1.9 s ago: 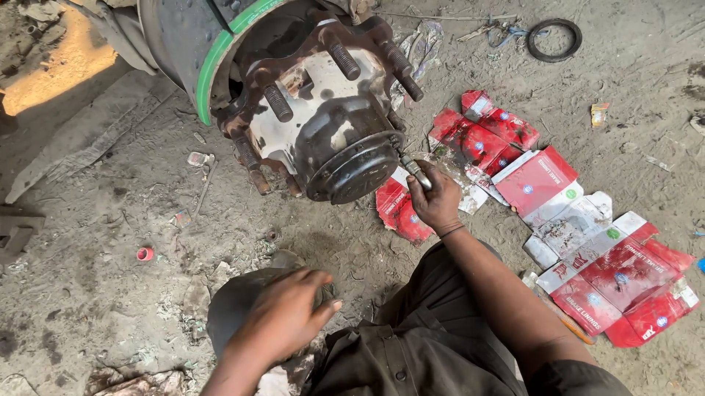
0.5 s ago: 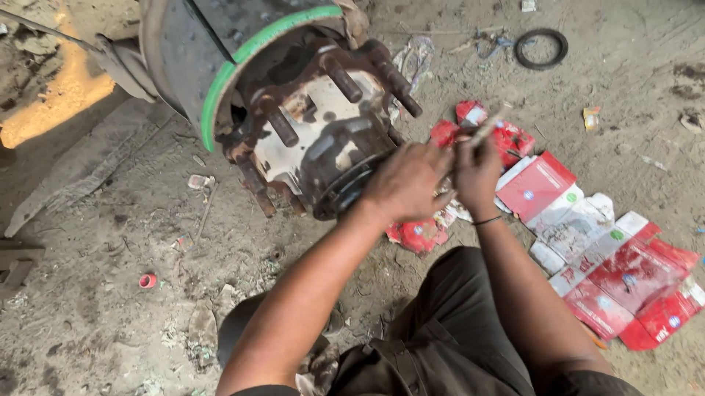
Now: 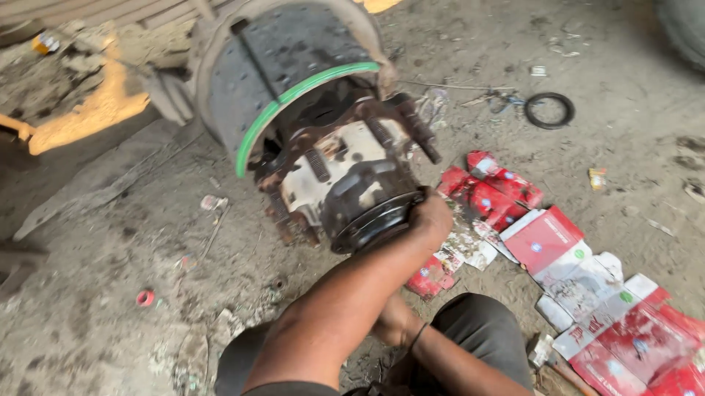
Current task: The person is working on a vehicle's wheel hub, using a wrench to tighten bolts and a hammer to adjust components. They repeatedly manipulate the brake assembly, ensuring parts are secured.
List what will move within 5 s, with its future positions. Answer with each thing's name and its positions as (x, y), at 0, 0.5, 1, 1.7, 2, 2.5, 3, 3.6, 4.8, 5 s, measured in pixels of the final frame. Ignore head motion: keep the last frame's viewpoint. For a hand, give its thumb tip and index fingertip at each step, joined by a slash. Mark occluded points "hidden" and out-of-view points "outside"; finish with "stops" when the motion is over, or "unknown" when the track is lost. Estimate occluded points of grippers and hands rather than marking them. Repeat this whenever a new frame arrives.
L-shaped metal socket wrench: (430, 231) (370, 278) (415, 257) (464, 221) (479, 202) (426, 252) (458, 228) (469, 211) (424, 233) (476, 188)
left hand: (436, 220)/(433, 214) (422, 219)/(422, 218) (423, 217)/(422, 217) (433, 214)/(429, 211) (435, 216)/(430, 211) (437, 217)/(431, 210) (438, 220)/(433, 210) (438, 219)/(439, 209) (441, 205)/(447, 194) (451, 195)/(450, 188)
right hand: (376, 277)/(368, 272) (404, 278)/(406, 248) (413, 254)/(430, 238) (440, 240)/(438, 241) (470, 205)/(467, 199) (428, 266)/(410, 272) (443, 246)/(446, 228) (468, 239)/(460, 232) (408, 250)/(400, 229) (464, 217)/(461, 196)

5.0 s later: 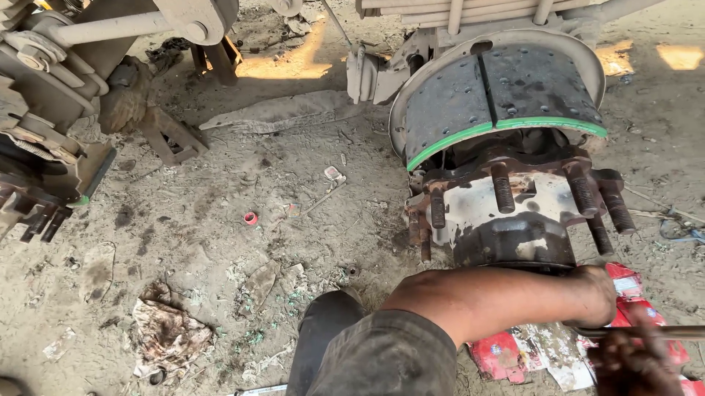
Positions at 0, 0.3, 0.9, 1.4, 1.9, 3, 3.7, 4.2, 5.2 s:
L-shaped metal socket wrench: (633, 332) (528, 346) (650, 356) (529, 353) (634, 369) (607, 360) (571, 362) (494, 344) (527, 345)
left hand: (592, 317)/(593, 309) (593, 323)/(591, 315) (588, 341)/(582, 329) (584, 334)/(572, 326) (582, 334)/(572, 327) (578, 335)/(573, 330) (572, 337)/(571, 332) (582, 344)/(582, 342) (507, 351)/(488, 350)
right hand: (603, 351)/(613, 329) (515, 360)/(510, 352) (618, 380)/(611, 356) (512, 356)/(508, 356) (652, 382)/(665, 362) (619, 362)/(605, 352) (556, 362)/(562, 356) (502, 332)/(493, 324) (579, 324)/(561, 324)

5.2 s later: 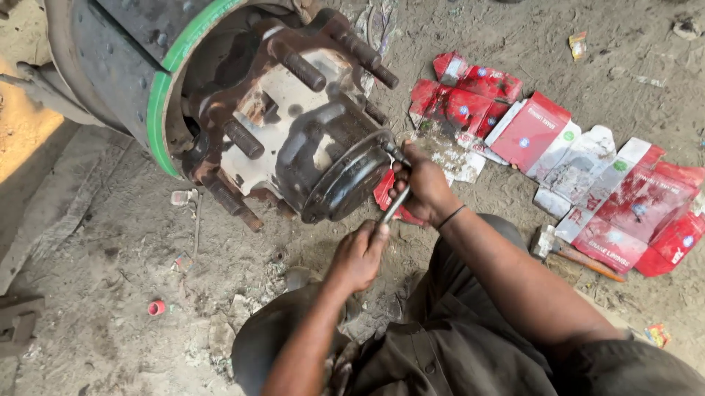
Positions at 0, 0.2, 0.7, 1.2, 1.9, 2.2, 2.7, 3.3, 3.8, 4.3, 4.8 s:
L-shaped metal socket wrench: (397, 201) (398, 207) (404, 210) (408, 158) (390, 225) (399, 240) (379, 197) (402, 206) (394, 198) (376, 227) (391, 203)
left hand: (388, 224)/(382, 231) (387, 227)/(379, 227) (412, 220)/(406, 220) (428, 208)/(427, 209) (397, 243)/(381, 243) (409, 258)/(398, 256) (406, 253)/(403, 237) (422, 213)/(410, 189) (265, 227)/(254, 220) (258, 220)/(246, 215) (261, 219)/(253, 215)
right hand: (411, 144)/(401, 159) (409, 142)/(400, 157) (406, 148)/(400, 163) (413, 147)/(410, 153) (406, 146)/(399, 166) (398, 182)/(392, 188) (385, 195)/(385, 189) (415, 200)/(408, 192) (398, 190)/(391, 191) (365, 247)/(356, 251) (386, 219)/(382, 215)

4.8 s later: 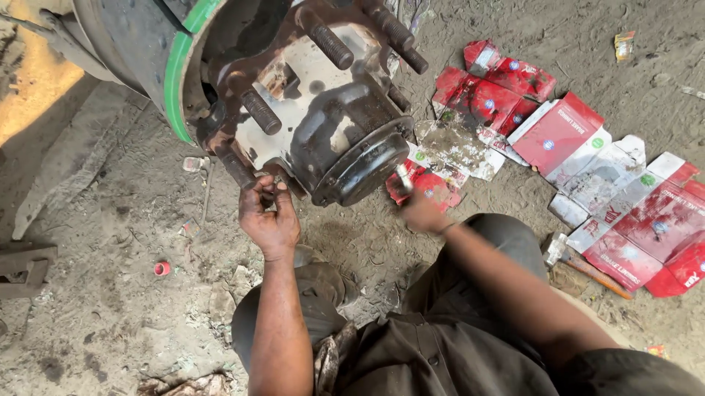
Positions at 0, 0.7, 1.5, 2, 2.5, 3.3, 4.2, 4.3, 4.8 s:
L-shaped metal socket wrench: (405, 185) (403, 167) (404, 181) (381, 209) (396, 162) hidden hidden hidden (318, 219)
left hand: (278, 184)/(270, 179) (281, 183)/(272, 179) (287, 186)/(281, 179) (324, 203)/(312, 206) (418, 180)/(417, 157) (461, 186)/(441, 163) (335, 200)/(333, 190) (316, 196)/(313, 186) (264, 189)/(261, 182)
right hand: (398, 200)/(394, 196) (417, 171)/(396, 194) (387, 183)/(382, 181) (397, 177)/(388, 179) (409, 178)/(394, 170) (408, 192)/(417, 171) (399, 177)/(388, 187) (376, 199)/(363, 204) (402, 167)/(393, 172)

